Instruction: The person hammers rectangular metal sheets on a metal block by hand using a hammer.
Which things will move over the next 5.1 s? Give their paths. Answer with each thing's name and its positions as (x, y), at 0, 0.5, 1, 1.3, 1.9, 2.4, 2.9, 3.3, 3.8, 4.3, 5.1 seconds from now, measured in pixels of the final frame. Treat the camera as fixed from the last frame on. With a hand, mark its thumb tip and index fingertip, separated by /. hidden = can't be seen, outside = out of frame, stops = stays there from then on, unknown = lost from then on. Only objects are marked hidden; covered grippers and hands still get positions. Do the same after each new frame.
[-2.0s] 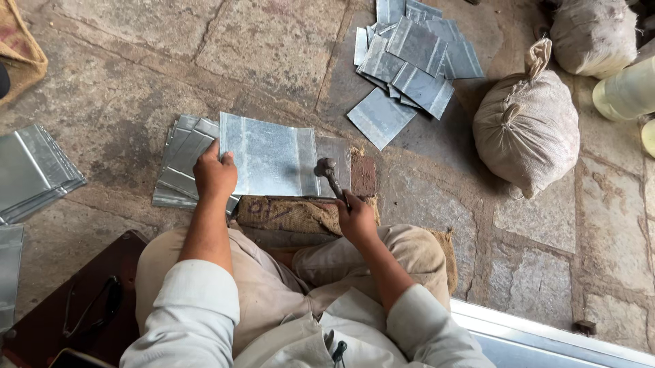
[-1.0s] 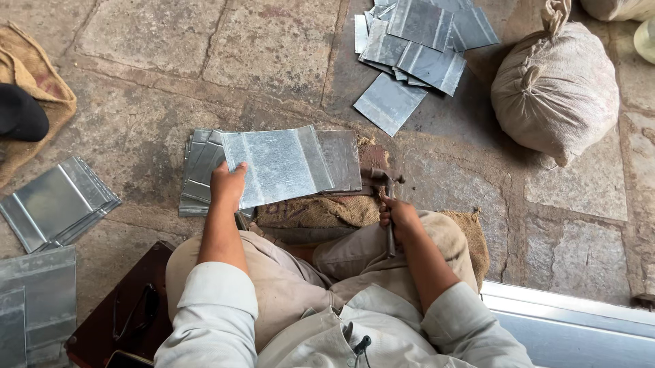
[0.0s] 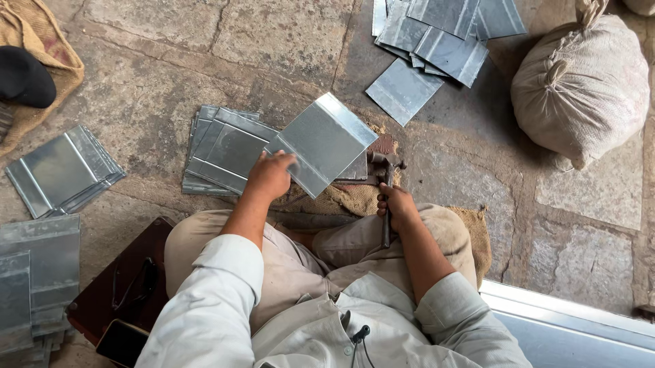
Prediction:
metal hammer: (388, 188) (389, 187) (389, 190) (396, 192) (395, 186) (580, 205) (412, 135) (364, 178) (446, 198) (498, 151) (491, 213)
galvanized metal sheet: (321, 144) (323, 145) (320, 137) (324, 137) (306, 145) (300, 148) (303, 146) (302, 145) (303, 147) (308, 151) (309, 152)
left hand: (282, 169)/(292, 156) (300, 171)/(293, 177) (290, 159)/(278, 148) (284, 151)/(278, 142) (287, 152)/(254, 152) (282, 151)/(254, 156) (284, 148)/(255, 151) (283, 149)/(254, 152) (285, 150)/(253, 151) stops
right hand: (383, 184)/(383, 187) (381, 185)/(382, 188) (382, 189)/(385, 192) (387, 188)/(388, 192) (391, 189)/(388, 191) (543, 193)/(535, 176) (406, 168)/(403, 172) (362, 194)/(366, 194) (414, 208)/(401, 192) (467, 192)/(445, 177) (449, 230)/(426, 199)

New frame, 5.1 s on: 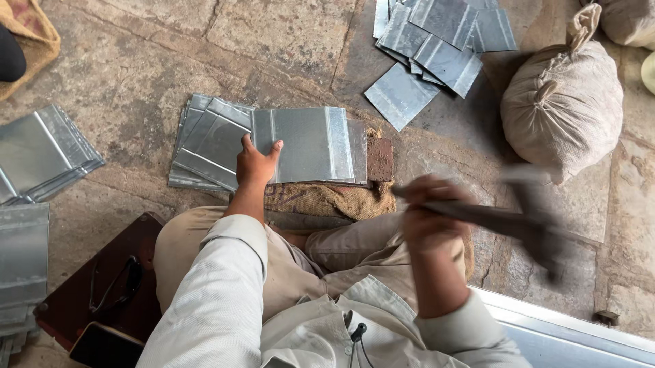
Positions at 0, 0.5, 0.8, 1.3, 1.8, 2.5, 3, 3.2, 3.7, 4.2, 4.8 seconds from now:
metal hammer: (496, 219) (499, 132) (356, 176) (524, 184) (481, 100) (504, 122) (376, 133) (516, 132) (390, 121) (341, 167) (369, 168)
right hand: (453, 233)/(434, 201) (479, 179)/(466, 160) (364, 193)/(359, 201) (464, 206)/(454, 189) (462, 165)/(456, 145) (475, 169)/(472, 149) (381, 170)/(381, 160) (474, 176)/(464, 147) (393, 162)/(385, 161) (354, 189)/(351, 197) (368, 180)/(359, 195)

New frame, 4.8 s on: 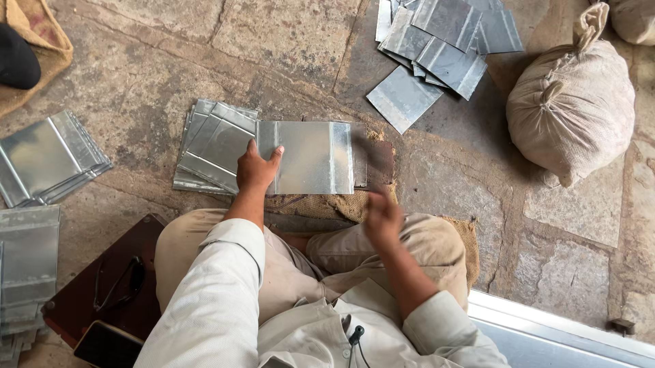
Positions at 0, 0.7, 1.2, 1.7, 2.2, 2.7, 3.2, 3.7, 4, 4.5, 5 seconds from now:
metal hammer: (376, 172) (351, 162) (505, 186) (474, 90) (380, 135) (356, 160) (470, 156) (451, 92) (380, 156) (501, 125) (448, 72)
right hand: (375, 184)/(366, 199) (359, 186)/(356, 191) (440, 197)/(436, 176) (454, 159)/(447, 138) (383, 163)/(383, 160) (363, 180)/(363, 180) (437, 190)/(428, 166) (437, 150)/(433, 134) (375, 173)/(377, 163) (451, 164)/(447, 138) (434, 134)/(429, 125)

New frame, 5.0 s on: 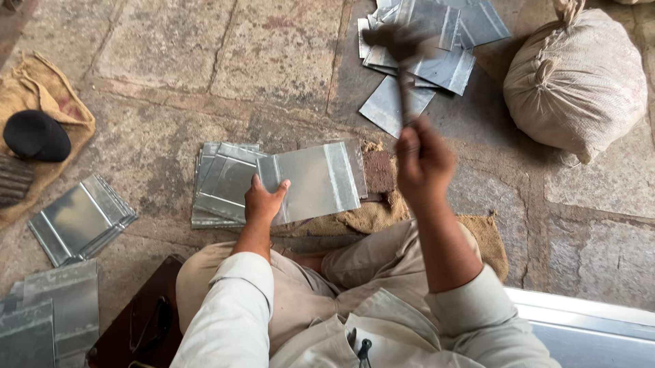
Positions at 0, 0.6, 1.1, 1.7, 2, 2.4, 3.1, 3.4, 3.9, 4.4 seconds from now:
metal hammer: (404, 77) (359, 117) (343, 160) (348, 157) (382, 85) (339, 158) (344, 140) (344, 161) (388, 192) (381, 192)
galvanized metal sheet: (308, 183) (307, 184) (304, 181) (307, 184) (308, 182) (305, 185) (303, 182) (301, 185) (286, 180) (354, 75)
left hand: (289, 183)/(256, 175) (289, 183)/(253, 174) (286, 183)/(252, 175) (287, 186)/(254, 178) (288, 186)/(255, 176) (286, 186)/(252, 177) (284, 184)/(250, 179) (281, 182)/(250, 179) (241, 176)/(247, 180) (316, 100)/(341, 109)
right hand: (406, 135)/(401, 128) (377, 160)/(380, 145) (349, 179)/(350, 181) (359, 176)/(359, 168) (394, 140)/(390, 133) (350, 172)/(351, 173) (354, 167)/(358, 160) (356, 181)/(360, 173) (376, 206)/(381, 210) (369, 206)/(376, 206)

